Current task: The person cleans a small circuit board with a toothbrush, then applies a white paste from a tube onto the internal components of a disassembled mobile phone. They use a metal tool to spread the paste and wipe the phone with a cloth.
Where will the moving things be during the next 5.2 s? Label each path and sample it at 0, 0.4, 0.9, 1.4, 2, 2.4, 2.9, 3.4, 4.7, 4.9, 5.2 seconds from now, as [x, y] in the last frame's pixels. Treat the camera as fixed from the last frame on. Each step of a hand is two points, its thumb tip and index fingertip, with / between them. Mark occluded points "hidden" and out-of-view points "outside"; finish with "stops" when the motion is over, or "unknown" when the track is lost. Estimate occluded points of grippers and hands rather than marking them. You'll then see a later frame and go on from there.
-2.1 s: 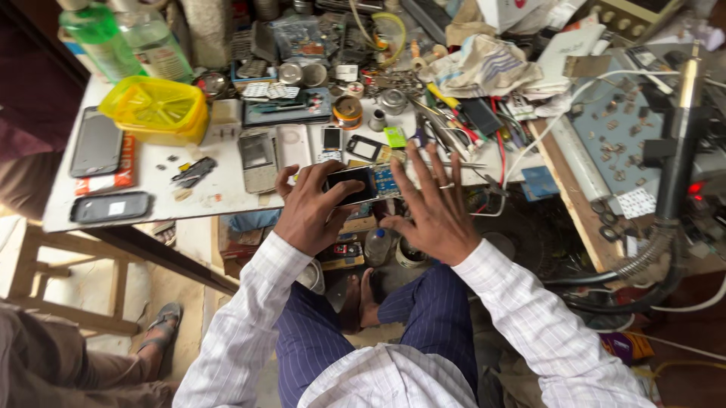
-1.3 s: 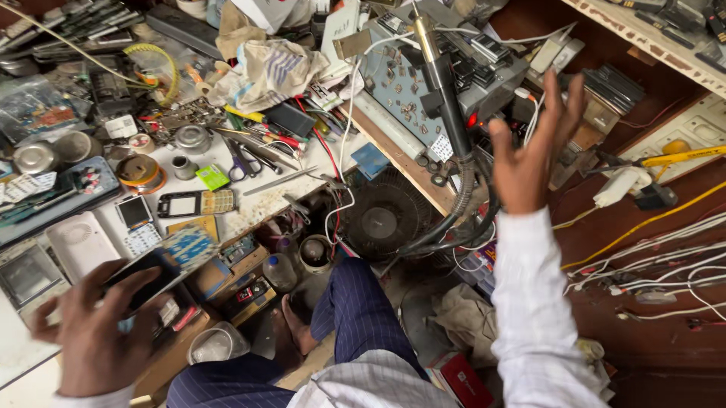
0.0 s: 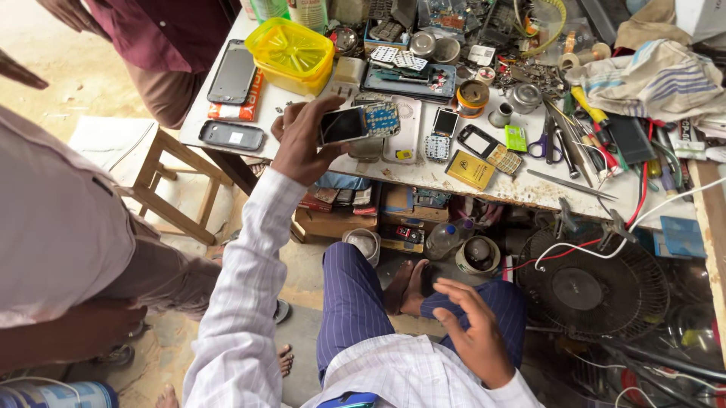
disassembled phone with wide screen and blue circuit board: [358, 122] [375, 119] [379, 118] [372, 120] stops
small white dotted keypad circuit sheet: [438, 147] [438, 147] [438, 147] [447, 152] [458, 157] [466, 161] [452, 186] [440, 192] [433, 203] stops
left hand: [348, 152]/[338, 100] [362, 146]/[359, 97] [376, 148]/[385, 104] [422, 154]/[437, 149] [428, 128]/[431, 125] [435, 160]/[443, 159] [425, 185]/[434, 183] [429, 192]/[423, 193] [424, 207]/[417, 207] [418, 204]/[410, 203] [424, 204]/[416, 205]
right hand: [438, 310]/[441, 287] [431, 302]/[432, 280] [468, 219]/[471, 199] [468, 271]/[470, 252] [481, 279]/[483, 261] [500, 197]/[511, 171] [478, 188]/[498, 158] [461, 197]/[487, 167] [470, 197]/[493, 177] [484, 212]/[489, 197] [460, 217]/[463, 209]

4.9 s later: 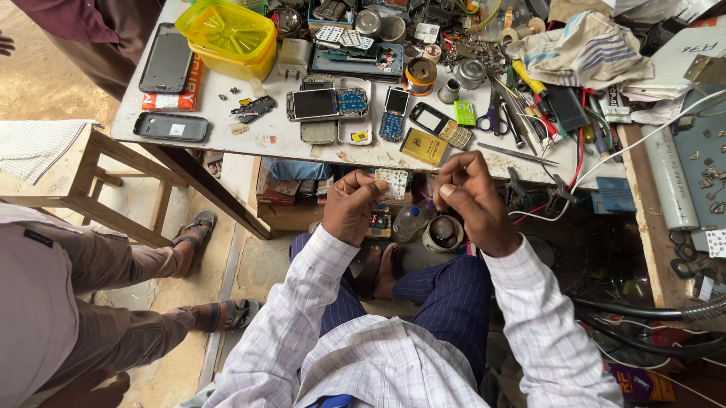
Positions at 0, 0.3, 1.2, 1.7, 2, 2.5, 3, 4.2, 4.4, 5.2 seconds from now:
small white dotted keypad circuit sheet: [391, 184] [396, 182] [398, 183] [402, 184] [389, 177] [380, 165] [387, 165] stops
thin small stick: hidden hidden hidden hidden [538, 114] hidden hidden [398, 134] stops
left hand: [380, 185]/[372, 185] [386, 184]/[379, 186] [395, 191]/[391, 194] [389, 188]/[383, 188] [379, 180]/[377, 182] [373, 169]/[369, 174] [381, 169]/[379, 171] stops
right hand: [442, 187]/[446, 171] [420, 192]/[422, 184] [412, 189]/[422, 184] [432, 183]/[437, 174] [542, 124]/[549, 118] [528, 99]/[530, 99] [504, 84]/[509, 83] [392, 144]/[397, 129] stops

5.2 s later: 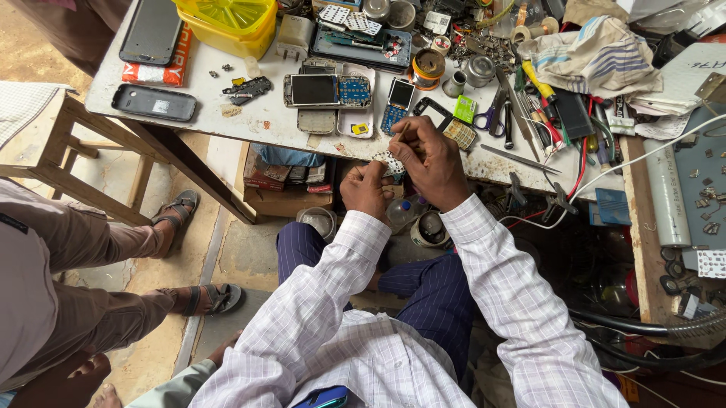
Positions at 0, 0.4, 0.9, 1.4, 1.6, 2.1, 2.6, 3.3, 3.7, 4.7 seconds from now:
thin small stick: [398, 136] [398, 135] [401, 134] [402, 133] [402, 134] [402, 137] [404, 136] [403, 137] [404, 137] [415, 134]

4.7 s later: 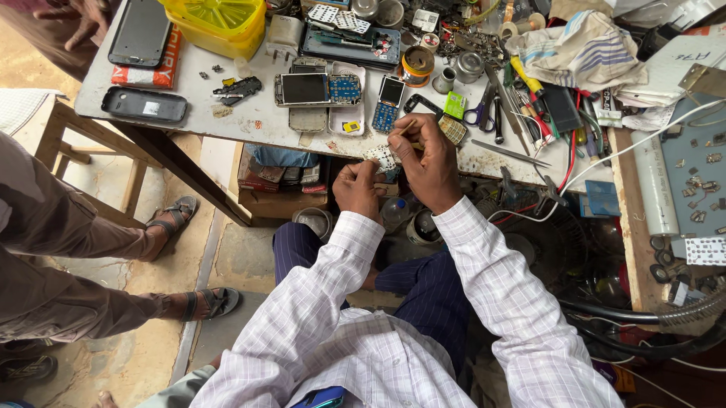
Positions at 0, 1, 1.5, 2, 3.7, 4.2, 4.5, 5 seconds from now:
small white dotted keypad circuit sheet: [381, 158] [372, 150] [371, 154] [371, 153] [333, 214] [330, 217] [324, 222] [317, 230]
white cloth with blue stripes: [577, 52] [577, 52] [577, 52] [577, 52] outside [582, 9] stops
dark flat smartphone: [560, 109] [560, 109] [560, 109] [560, 109] [560, 109] [560, 109] [560, 109] [574, 79]
thin small stick: [405, 129] [402, 128] [395, 137] hidden hidden [552, 65] [560, 79] hidden
left hand: [373, 160]/[372, 166] [369, 155]/[368, 168] [368, 160]/[365, 167] [359, 165]/[359, 165] [320, 223]/[321, 223] [316, 226]/[319, 225] [310, 232]/[312, 230] [303, 242]/[306, 241]
right hand: [393, 137]/[399, 126] [391, 137]/[396, 127] [386, 145]/[394, 133] [384, 145]/[388, 132] outside [546, 77]/[554, 59] [552, 93]/[562, 72] [572, 68]/[588, 52]

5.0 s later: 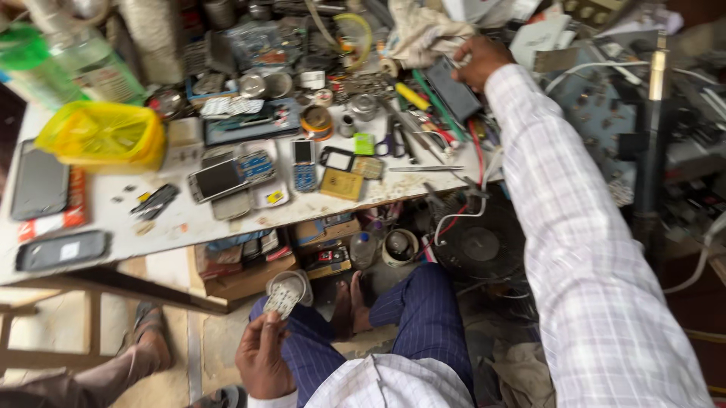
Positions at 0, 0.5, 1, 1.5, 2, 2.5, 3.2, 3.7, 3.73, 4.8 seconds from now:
small white dotted keypad circuit sheet: [281, 300] [286, 300] [290, 293] [294, 292] [287, 219] [311, 218] [306, 224] [294, 220] [294, 220] [301, 226]
green toothbrush: [429, 93] [429, 93] [429, 93] [435, 103] [267, 200] [314, 267] [306, 248] [319, 229] [323, 219] [323, 212]
dark flat smartphone: [453, 88] [452, 77] [437, 85] [451, 77] [456, 97] stops
left hand: [271, 318]/[274, 315] [274, 316]/[278, 314] [280, 309]/[281, 306] [284, 306]/[284, 305] [270, 226]/[267, 230] [300, 226]/[295, 232] [287, 232]/[280, 234] [280, 230]/[273, 233] [280, 230]/[273, 233] [286, 235]/[282, 242]
right hand: [450, 78]/[457, 61] [449, 62]/[447, 51] [435, 104]/[453, 91] [446, 102]/[444, 91] [447, 89]/[428, 70] [350, 197]/[354, 196] [353, 187]/[350, 187] [344, 194]/[348, 190] [341, 197]/[347, 193] [335, 210]/[340, 207]

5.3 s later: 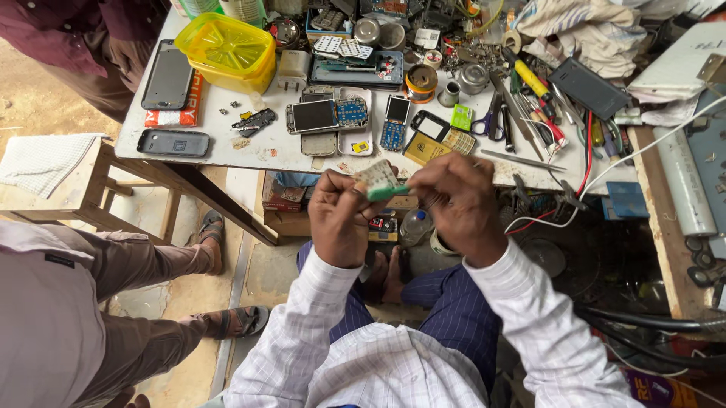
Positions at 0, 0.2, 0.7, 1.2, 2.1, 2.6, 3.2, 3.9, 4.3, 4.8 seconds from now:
small white dotted keypad circuit sheet: [377, 179] [380, 176] [377, 176] [377, 175] [383, 173] [386, 180] [386, 181] [400, 189] [416, 178] [392, 174]
green toothbrush: [411, 188] [412, 188] [416, 183] [415, 182] [424, 176] [414, 191] [437, 177] [464, 158] [463, 161] [445, 178]
left hand: [357, 187]/[351, 189] [358, 182]/[352, 182] [356, 181]/[348, 186] [360, 180]/[350, 183] [361, 179]/[355, 180] [370, 186]/[361, 187] [373, 186]/[363, 189] [381, 191]/[377, 192] [355, 188]/[353, 179] [391, 201]/[382, 179]
right hand: [418, 178]/[421, 176] [422, 178]/[424, 177] [425, 175]/[429, 169] [421, 168]/[418, 168] [428, 175]/[429, 172] [422, 181]/[424, 175] [429, 178]/[427, 180] [433, 181]/[439, 140] [424, 170]/[414, 150] [412, 177]/[409, 170]

